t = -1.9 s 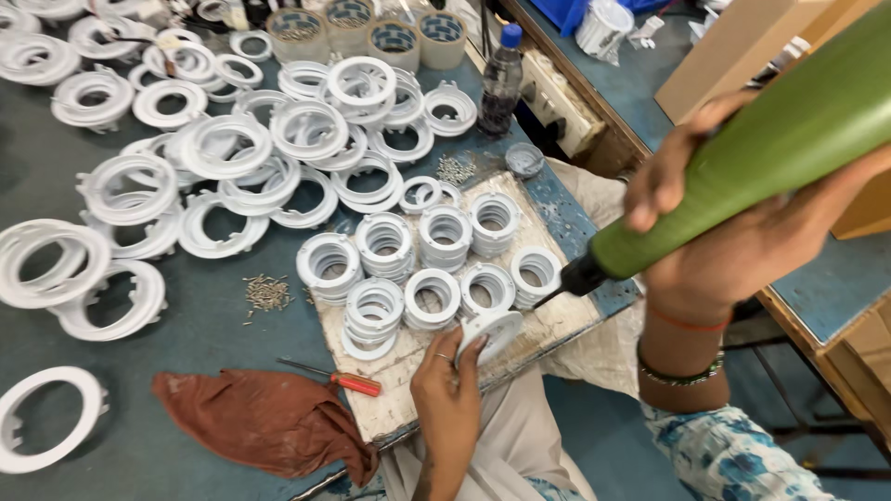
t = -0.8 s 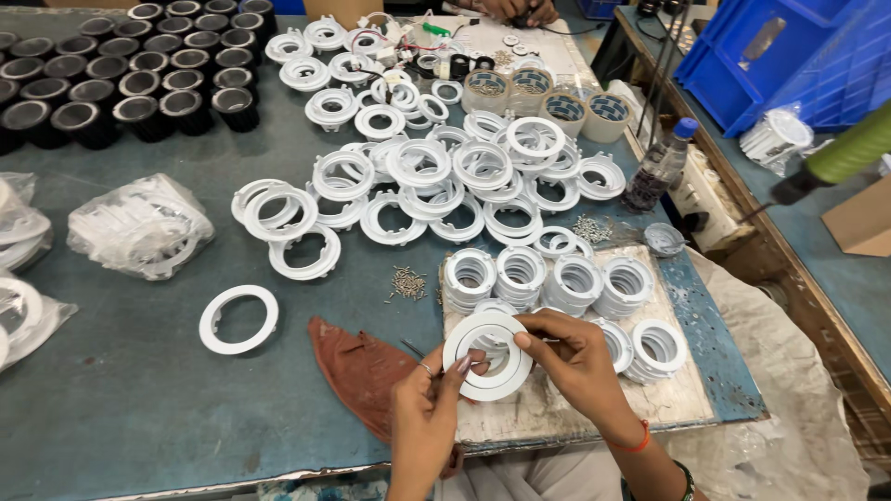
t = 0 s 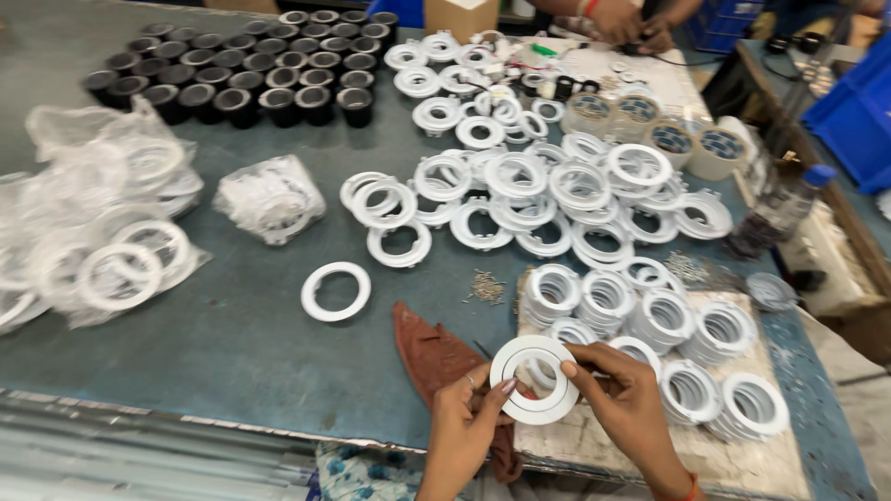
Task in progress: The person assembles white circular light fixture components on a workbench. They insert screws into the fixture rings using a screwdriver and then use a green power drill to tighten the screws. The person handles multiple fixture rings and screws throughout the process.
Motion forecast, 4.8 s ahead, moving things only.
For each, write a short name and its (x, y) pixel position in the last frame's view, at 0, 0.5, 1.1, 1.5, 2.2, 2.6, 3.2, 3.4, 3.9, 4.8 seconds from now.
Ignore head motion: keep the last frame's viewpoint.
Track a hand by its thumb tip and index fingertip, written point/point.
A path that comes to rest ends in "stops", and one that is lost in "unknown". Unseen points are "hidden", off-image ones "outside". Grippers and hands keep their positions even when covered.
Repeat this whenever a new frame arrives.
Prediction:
assembled white double-ring fixture: (535, 379) (262, 340) (260, 332) (258, 326) (262, 336) stops
white flat-rimmed outer ring: (336, 291) (336, 291) (336, 291) (336, 291) (336, 291) (336, 291) (296, 266) (189, 285) (177, 320) (178, 325)
left hand: (509, 384)/(512, 368) (234, 361)/(243, 347) (228, 351)/(214, 351) (231, 351)/(213, 345) (206, 366)/(200, 360) (302, 350)/(292, 336) (312, 300)/(312, 283) (216, 307)/(209, 293) (215, 328)/(205, 310) (432, 315)/(434, 290)
right hand: (564, 365)/(556, 347) (503, 402)/(498, 386) (510, 393)/(509, 384) (509, 397)/(511, 395) (509, 403)/(503, 389) (527, 426)/(515, 410) (526, 421)/(522, 405) (520, 417)/(514, 402) (524, 419)/(520, 403) (538, 411)/(531, 391)

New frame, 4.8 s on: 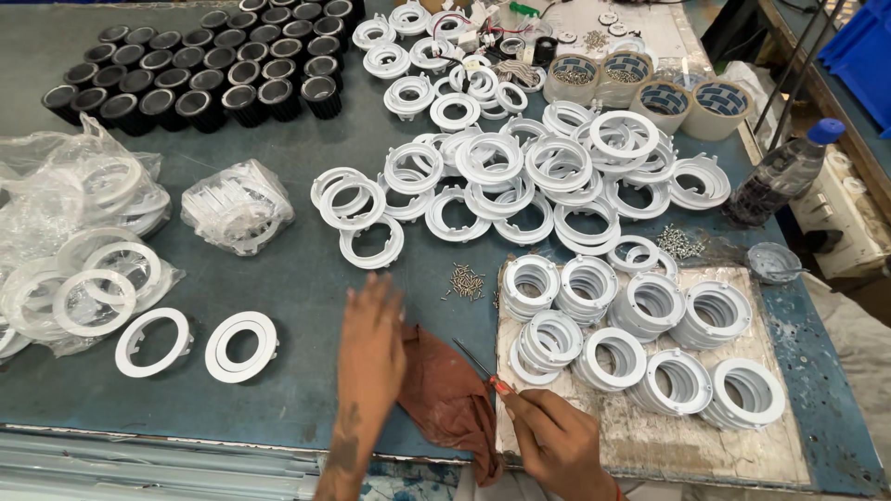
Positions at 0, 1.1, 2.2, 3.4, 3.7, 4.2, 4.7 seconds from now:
small white inner ring: (553, 337) (512, 346) (496, 382) (436, 377) stops
white tabbed outer ring: (352, 203) (352, 203) (339, 203) (428, 382) stops
red-handled screwdriver: (493, 380) (487, 361) stops
left hand: (401, 318)/(402, 291) (515, 380)/(511, 285) (348, 232)/(342, 215) (436, 419)/(387, 367) (437, 418)/(387, 366) (439, 415)/(392, 365) (438, 413)/(402, 372)
right hand: (520, 410)/(508, 392) (533, 409)/(549, 374) (521, 411)/(510, 400) (455, 413)/(432, 398) (445, 403)/(433, 393) (450, 414)/(428, 398) (445, 409)/(423, 393)

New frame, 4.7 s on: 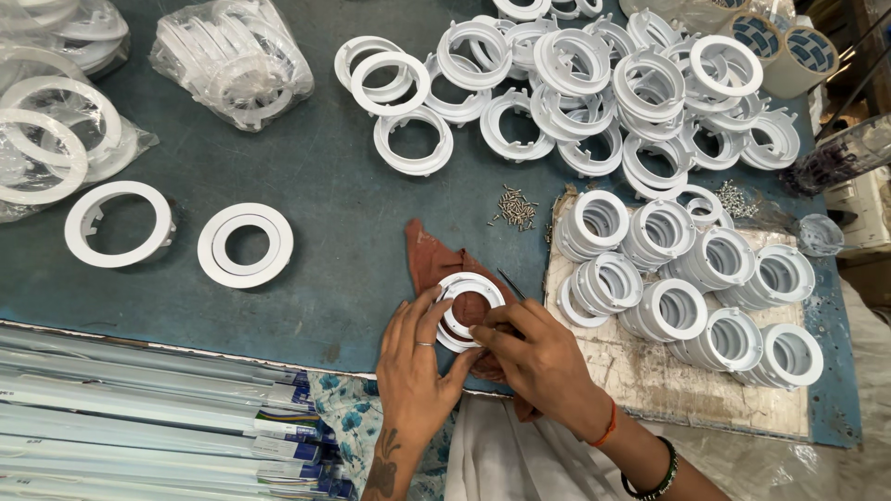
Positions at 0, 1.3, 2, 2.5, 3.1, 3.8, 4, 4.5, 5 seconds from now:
left hand: (476, 350)/(445, 301) (480, 349)/(440, 294) (476, 349)/(447, 298) (477, 348)/(448, 299) (478, 342)/(451, 302) (478, 339)/(464, 321) (473, 336)/(465, 328) (476, 344)/(467, 331) (480, 347)/(467, 337)
right hand: (492, 348)/(473, 328) (496, 302)/(482, 287) (499, 323)/(483, 310) (503, 330)/(483, 319) (486, 326)/(474, 317) (502, 319)/(485, 309) (504, 321)/(489, 310) (478, 294)/(474, 281) (476, 285)/(484, 275)

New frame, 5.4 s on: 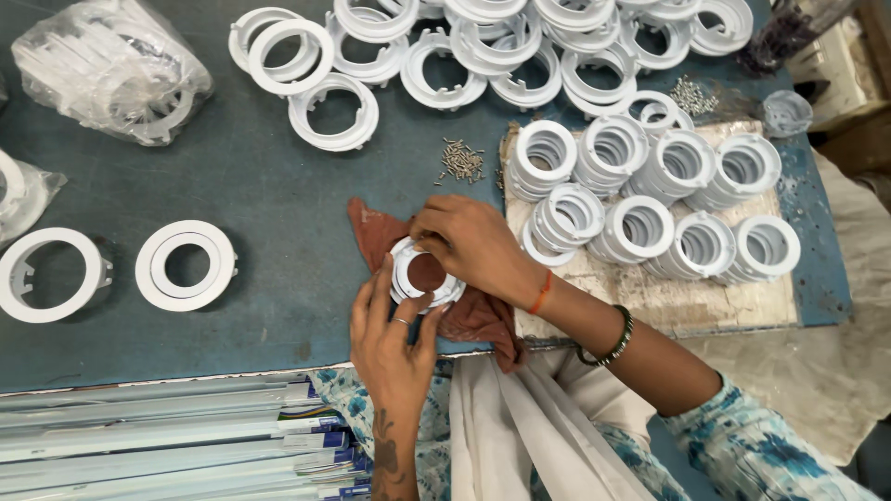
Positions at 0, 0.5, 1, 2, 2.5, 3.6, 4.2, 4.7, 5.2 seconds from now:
red-handled screwdriver: hidden hidden (524, 265) (546, 258) (562, 324) (523, 348) (527, 349) (531, 346) (514, 331)
small metal screw: hidden hidden hidden hidden hidden (465, 339) (473, 337) (480, 331) (467, 314)
left hand: (440, 308)/(423, 296) (444, 310)/(426, 296) (440, 310)/(421, 286) (451, 177)/(448, 172) (436, 333)/(429, 312) (458, 336)/(466, 335) (463, 333)/(473, 329) (466, 333)/(464, 327) (468, 328)/(455, 312)
right hand: (421, 245)/(421, 237) (461, 251)/(452, 235) (544, 296)/(531, 270) (542, 293)/(542, 261) (567, 326)/(558, 319) (544, 369)/(531, 337) (541, 367)/(530, 336) (537, 364)/(528, 334) (528, 357)/(520, 323)

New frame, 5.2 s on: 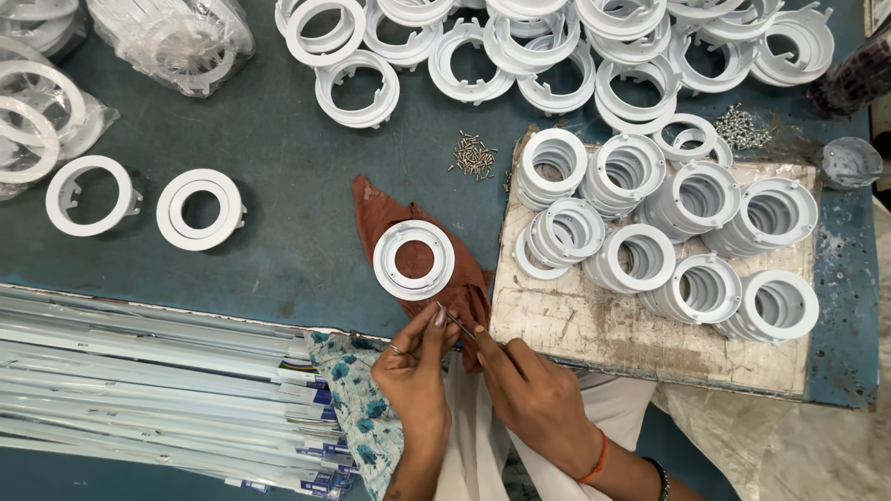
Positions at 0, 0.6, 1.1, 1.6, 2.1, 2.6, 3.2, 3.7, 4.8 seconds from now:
small white inner ring: (414, 259) (414, 259) (414, 259) (408, 257) (403, 253) stops
white tabbed outer ring: (414, 260) (414, 260) (414, 260) (407, 259) (403, 254) stops
red-handled screwdriver: (472, 334) (461, 317) (458, 314) (462, 314) (455, 311) (462, 314) (481, 329) (519, 339) (476, 283)
small metal screw: (441, 308) (434, 292) (433, 290) (430, 287) (427, 285) (435, 290) (454, 308) hidden hidden
left hand: (438, 321)/(432, 303) (451, 331)/(435, 295) (450, 334)/(433, 294) (409, 312)/(404, 280) (413, 299)/(412, 267) (386, 291)/(397, 272) (401, 294)/(403, 277) (397, 291)/(401, 270) (394, 297)/(402, 269)
right hand: (486, 362)/(482, 327) (483, 355)/(469, 313) (473, 348)/(467, 311) (471, 345)/(465, 306) (469, 342)/(462, 301) (480, 344)/(468, 303) (503, 348)/(485, 313) (497, 330)/(504, 319) (458, 285)/(464, 271)

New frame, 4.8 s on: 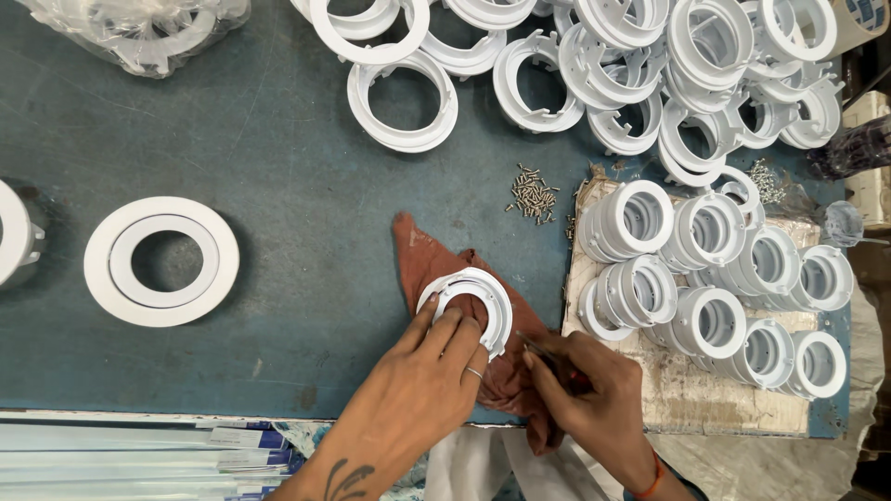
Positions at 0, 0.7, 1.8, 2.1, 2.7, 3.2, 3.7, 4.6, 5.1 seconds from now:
red-handled screwdriver: (554, 360) (557, 362) (534, 371) (513, 372) (503, 365) (500, 365) (517, 354) (507, 350) (501, 352)
left hand: (455, 375)/(466, 340) (455, 364)/(470, 321) (475, 379)/(479, 300) (481, 379)/(486, 323) (474, 382)/(486, 347) (473, 379)/(482, 346) (470, 367)/(484, 345) (467, 357)/(486, 347) (468, 358)/(487, 352)
right hand: (530, 360)/(536, 342) (529, 366)/(533, 356) (520, 380)/(524, 368) (509, 385)/(511, 366) (502, 378)/(513, 364) (505, 374)/(516, 364) (507, 361)/(509, 337) (507, 359)/(510, 339) (517, 359)/(508, 338)

